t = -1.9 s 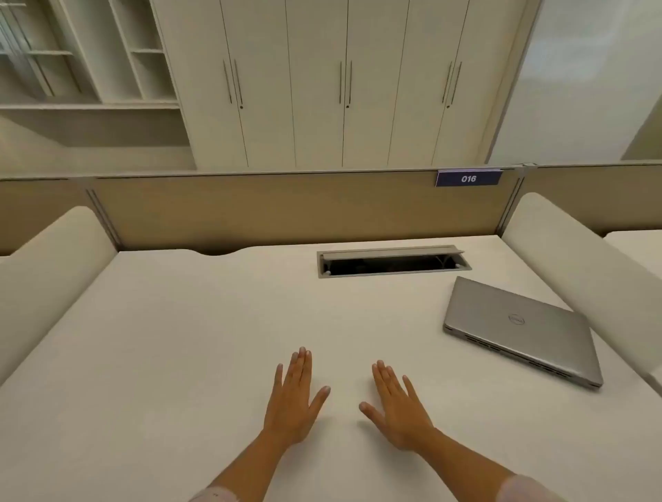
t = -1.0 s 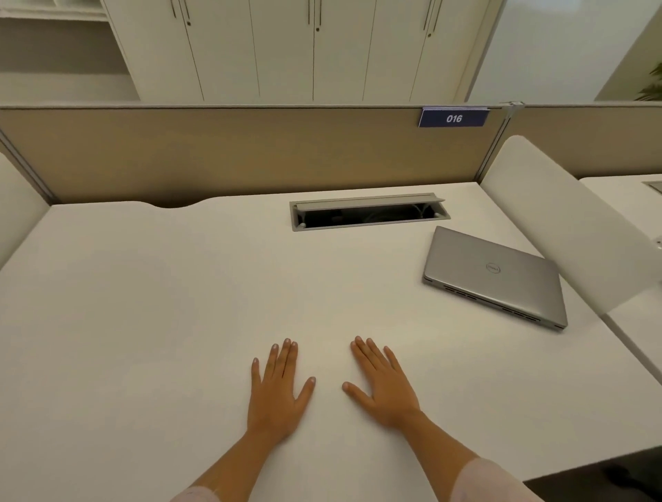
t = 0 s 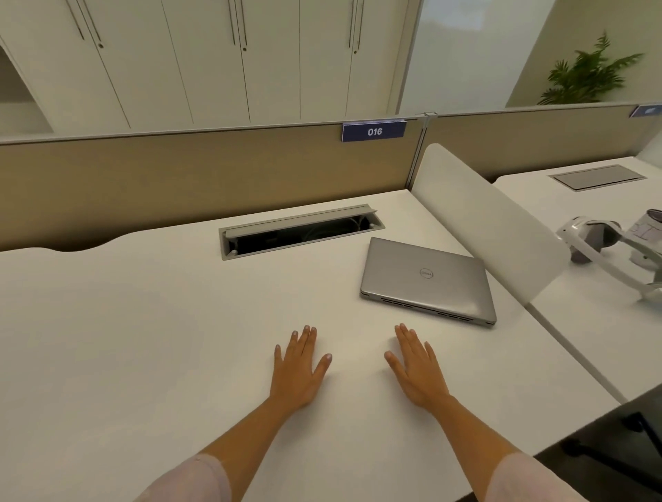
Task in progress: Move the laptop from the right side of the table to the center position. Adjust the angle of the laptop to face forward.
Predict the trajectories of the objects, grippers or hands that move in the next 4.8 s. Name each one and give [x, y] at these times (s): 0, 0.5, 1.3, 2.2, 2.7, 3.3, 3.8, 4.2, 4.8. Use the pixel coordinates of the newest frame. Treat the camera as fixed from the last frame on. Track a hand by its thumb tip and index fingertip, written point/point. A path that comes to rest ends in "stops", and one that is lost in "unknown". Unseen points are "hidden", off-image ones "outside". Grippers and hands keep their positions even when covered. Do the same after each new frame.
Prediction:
silver Dell laptop: [426, 273] [426, 273] [425, 277] [350, 320] [320, 333] [320, 333] [319, 336] [300, 340] [262, 346]
left hand: [326, 353]/[310, 326] [376, 302]/[357, 284] [382, 272]/[361, 286] [285, 296]/[273, 324] [273, 307]/[246, 315] [359, 408]/[336, 352] [361, 432]/[331, 355] [306, 449]/[305, 365] [193, 442]/[243, 363]
right hand: [390, 352]/[399, 325] [452, 293]/[471, 274] [455, 287]/[481, 297] [381, 334]/[417, 351] [344, 365]/[380, 384] [353, 332]/[377, 308] [355, 342]/[379, 329] [336, 361]/[371, 358] [280, 405]/[312, 406]

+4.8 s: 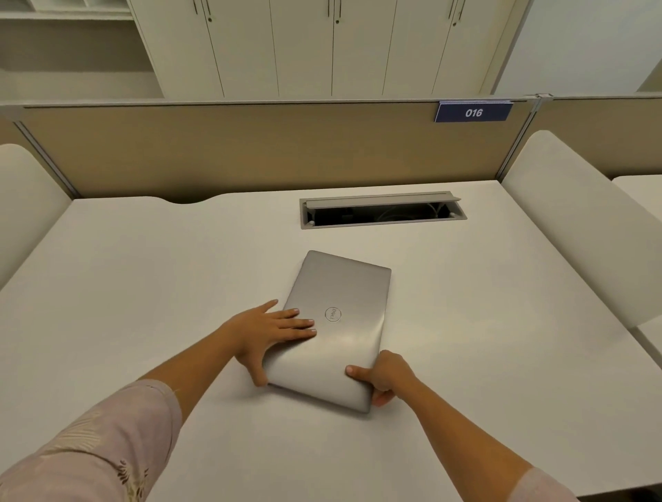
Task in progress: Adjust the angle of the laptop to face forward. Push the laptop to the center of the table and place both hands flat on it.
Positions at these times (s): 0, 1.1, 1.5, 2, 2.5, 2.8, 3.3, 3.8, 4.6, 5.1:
left hand: [267, 383]/[315, 325] [385, 368]/[328, 320] [376, 374]/[331, 320] [348, 385]/[329, 316] [294, 383]/[324, 315] [292, 380]/[320, 317] [317, 371]/[298, 333] [315, 369]/[299, 338] [311, 367]/[299, 333] [308, 366]/[298, 336]
right hand: [344, 370]/[373, 379] [357, 289]/[375, 263] [359, 291]/[378, 263] [366, 299]/[400, 283] [376, 335]/[416, 328] [380, 341]/[414, 332] [347, 367]/[353, 331] [354, 365]/[354, 337] [351, 361]/[352, 331] [348, 361]/[351, 329]

